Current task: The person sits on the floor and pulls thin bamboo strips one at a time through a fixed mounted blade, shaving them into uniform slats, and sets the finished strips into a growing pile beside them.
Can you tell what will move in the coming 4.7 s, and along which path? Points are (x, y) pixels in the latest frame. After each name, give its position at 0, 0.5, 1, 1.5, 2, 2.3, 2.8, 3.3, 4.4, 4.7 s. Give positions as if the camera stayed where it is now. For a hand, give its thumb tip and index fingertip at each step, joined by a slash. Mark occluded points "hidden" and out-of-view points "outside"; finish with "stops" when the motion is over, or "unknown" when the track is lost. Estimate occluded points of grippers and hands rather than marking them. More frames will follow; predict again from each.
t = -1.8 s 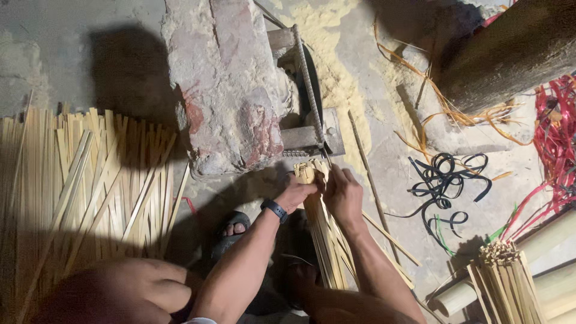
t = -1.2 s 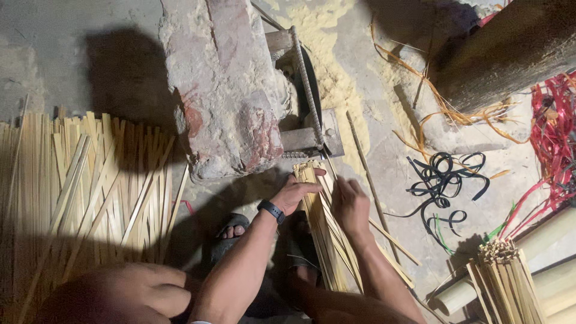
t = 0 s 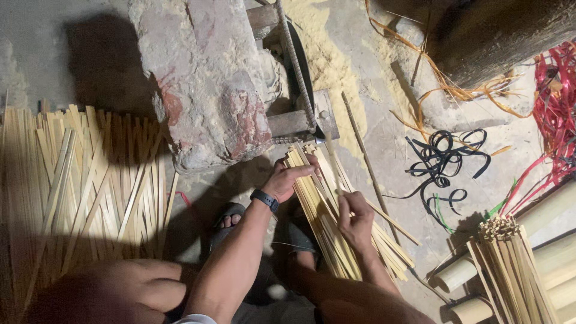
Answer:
bundle of bamboo strips: (322, 214) (315, 217) (309, 224) (308, 223) (316, 213) (317, 212) (324, 214) stops
single bamboo strip: hidden hidden hidden hidden hidden hidden (341, 176) (332, 160) (330, 178) (330, 178)
left hand: (309, 170)/(313, 160) (297, 172)/(299, 170) (279, 181)/(279, 181) (272, 178)/(274, 179) (288, 161)/(301, 156) (302, 162)/(314, 161) (310, 165)/(317, 162) (308, 170)/(281, 165) (313, 170)/(316, 167) (312, 167)/(303, 161)
right hand: (341, 198)/(338, 192) (328, 170)/(326, 166) (332, 208)/(335, 195) (357, 195)/(357, 191) (313, 202)/(315, 193) (315, 202)/(324, 187) (339, 186)/(339, 181) (330, 166)/(329, 168) (332, 188)/(328, 180) (331, 189)/(329, 184)

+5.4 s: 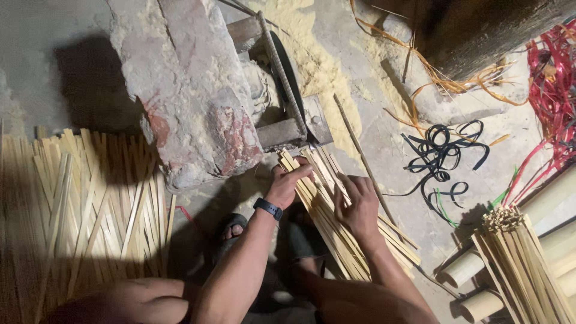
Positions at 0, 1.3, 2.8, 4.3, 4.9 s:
single bamboo strip: (337, 180) (333, 189) (336, 173) (334, 172) (331, 170)
left hand: (310, 169)/(309, 165) (309, 167)/(299, 161) (311, 170)/(288, 167) (311, 172)/(294, 170) (308, 170)/(284, 166)
right hand: (336, 185)/(336, 176) (335, 200)/(332, 189) (334, 180)/(333, 172) (333, 183)/(332, 169) (332, 177)/(328, 176)

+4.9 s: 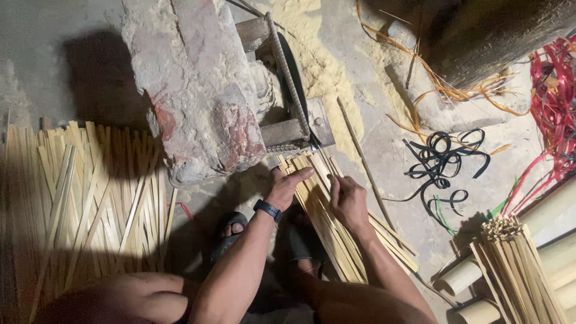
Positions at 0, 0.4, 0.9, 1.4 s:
single bamboo strip: (333, 173) (329, 166) (325, 162) hidden
left hand: (309, 173)/(286, 168) (311, 170)/(286, 167) (309, 168)/(307, 163) (314, 174)/(321, 160)
right hand: (334, 180)/(329, 179) (330, 172)/(330, 174) (326, 169)/(322, 164) (324, 203)/(328, 191)

